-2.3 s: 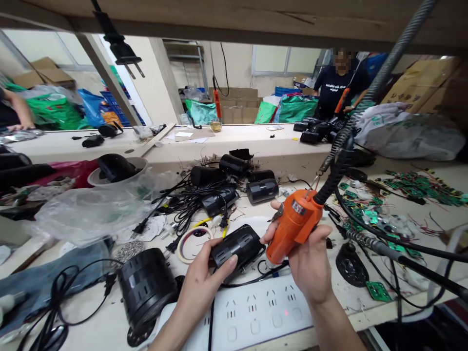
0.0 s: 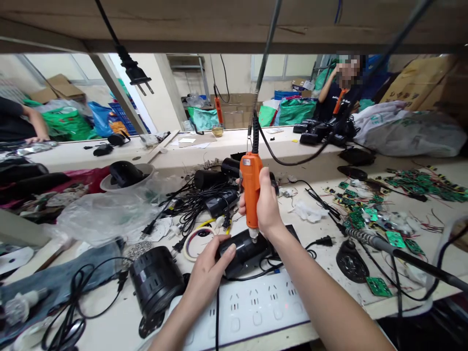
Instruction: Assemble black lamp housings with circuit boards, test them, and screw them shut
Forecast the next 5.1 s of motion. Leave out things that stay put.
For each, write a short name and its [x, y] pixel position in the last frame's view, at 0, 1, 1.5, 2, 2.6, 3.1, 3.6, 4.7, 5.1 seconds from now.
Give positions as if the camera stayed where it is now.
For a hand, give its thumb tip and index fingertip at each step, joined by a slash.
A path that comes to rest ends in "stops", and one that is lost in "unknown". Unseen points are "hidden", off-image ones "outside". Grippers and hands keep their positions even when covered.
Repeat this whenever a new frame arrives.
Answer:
orange electric screwdriver: [252, 189] [282, 228] [313, 262] [299, 268] [295, 291] [297, 261] hidden [271, 213] [271, 210]
black lamp housing with cord: [244, 250] [248, 252] [248, 256] [250, 255] [252, 251] [251, 248] [251, 249] [257, 250] [256, 249]
left hand: [233, 244]/[233, 240] [251, 267]/[239, 244] [248, 273]/[240, 247] [246, 274]/[241, 246] [251, 261]/[242, 252] [253, 256]/[240, 249] [252, 259]/[241, 252] [260, 269]/[252, 234] [258, 266]/[254, 233]
right hand: [268, 167]/[237, 182] [310, 227]/[257, 217] [329, 274]/[279, 236] [278, 257]/[267, 247] [268, 272]/[263, 257] [304, 268]/[264, 238] unknown

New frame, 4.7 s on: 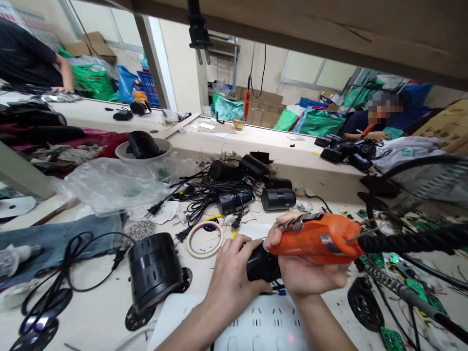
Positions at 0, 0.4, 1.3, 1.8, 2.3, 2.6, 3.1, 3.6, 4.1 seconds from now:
orange electric screwdriver: [318, 239] [317, 235] [299, 239] [347, 230] [367, 236] [386, 242] [415, 264] [378, 252] [366, 226]
black lamp housing with cord: [265, 262] [265, 262] [248, 268] [254, 265] [256, 268] [256, 267] [254, 263] [252, 264] [239, 256]
left hand: [267, 287]/[265, 245] [266, 283]/[267, 245] [242, 279]/[236, 246] [262, 243]/[265, 244] [268, 243]/[269, 244] [267, 244]/[265, 247] [264, 239]/[258, 240] [267, 235]/[260, 227] [246, 260]/[239, 230]
right hand: [352, 255]/[292, 223] [354, 248]/[295, 221] [347, 252]/[266, 215] [398, 242]/[307, 207] [420, 247]/[323, 212] [459, 264]/[337, 215] outside/[377, 248] [398, 260]/[360, 246] [348, 252]/[349, 239]

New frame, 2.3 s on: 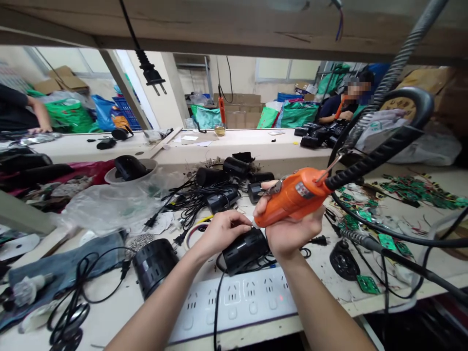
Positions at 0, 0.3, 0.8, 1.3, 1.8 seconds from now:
orange electric screwdriver: [294, 197] [307, 199] [347, 213] [335, 213] [329, 196]
black lamp housing with cord: [245, 251] [245, 249] [244, 248] [243, 249] [226, 242]
left hand: [251, 227]/[253, 228] [250, 228]/[249, 231] [249, 226]/[245, 228] [252, 222]/[246, 217] [228, 241]/[224, 222]
right hand: [321, 196]/[268, 188] [343, 201]/[279, 188] [373, 218]/[326, 209] [345, 215]/[325, 212] [315, 220]/[321, 210]

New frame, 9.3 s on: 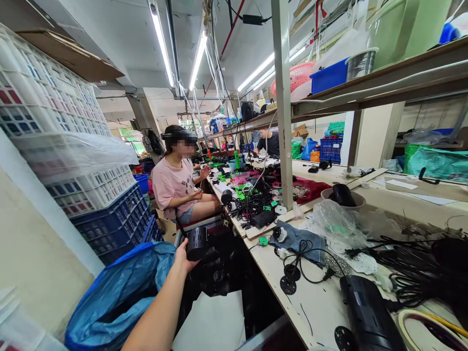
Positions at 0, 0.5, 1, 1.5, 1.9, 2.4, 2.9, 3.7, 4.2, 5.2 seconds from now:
black lamp housing with cord: [196, 243] [235, 226] outside outside outside outside outside outside outside outside
left hand: [191, 237]/[197, 239] [235, 212]/[246, 217] [461, 286]/outside outside outside outside outside outside outside outside

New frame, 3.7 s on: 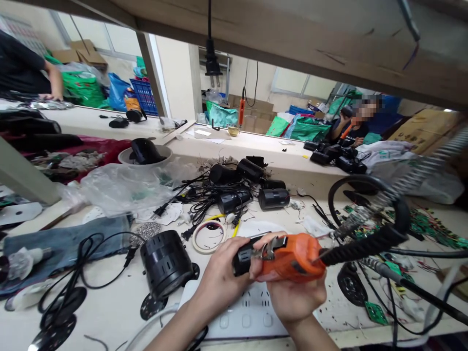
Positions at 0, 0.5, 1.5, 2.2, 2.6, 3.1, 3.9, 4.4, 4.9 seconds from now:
orange electric screwdriver: [291, 259] [286, 215] [334, 214] [362, 211] stops
black lamp housing with cord: [252, 256] [250, 259] [254, 254] [245, 245] [245, 247] [246, 250] stops
black curved housing cover: hidden hidden hidden [246, 241] [246, 244] [246, 245] [286, 218] [293, 221] [293, 221]
left hand: [249, 269]/[253, 245] [249, 275]/[244, 240] [248, 272]/[241, 243] [236, 267]/[231, 231] [234, 272]/[229, 228] [235, 268]/[229, 231] [239, 267]/[231, 238] stops
right hand: [319, 258]/[268, 253] [318, 209]/[266, 207] [369, 220]/[315, 200] [232, 256]/[255, 225] [236, 265]/[255, 226] [240, 259]/[255, 224] [280, 218]/[291, 209] [268, 256]/[259, 255] [263, 259]/[255, 260]

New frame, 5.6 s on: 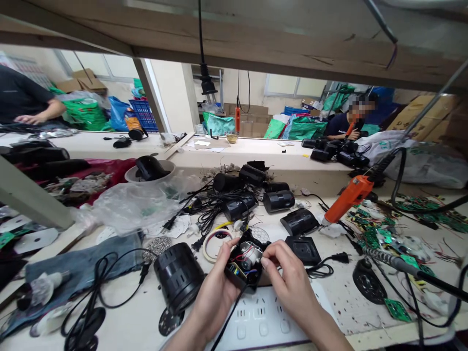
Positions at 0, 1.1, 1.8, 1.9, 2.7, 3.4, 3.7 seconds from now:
black lamp housing with cord: [247, 262] [265, 295] [266, 296] [266, 297] [264, 290] [258, 297] [256, 299]
left hand: [227, 243]/[239, 238] [246, 275]/[252, 259] [251, 274]/[258, 262] [251, 274]/[257, 263] [244, 286]/[254, 259] [242, 295]/[253, 285] [241, 299]/[255, 274]
right hand: [269, 257]/[265, 266] [284, 283]/[285, 298] [285, 284]/[286, 298] [285, 284]/[285, 298] [290, 305]/[276, 302] [285, 323]/[265, 319] [285, 325]/[264, 321]

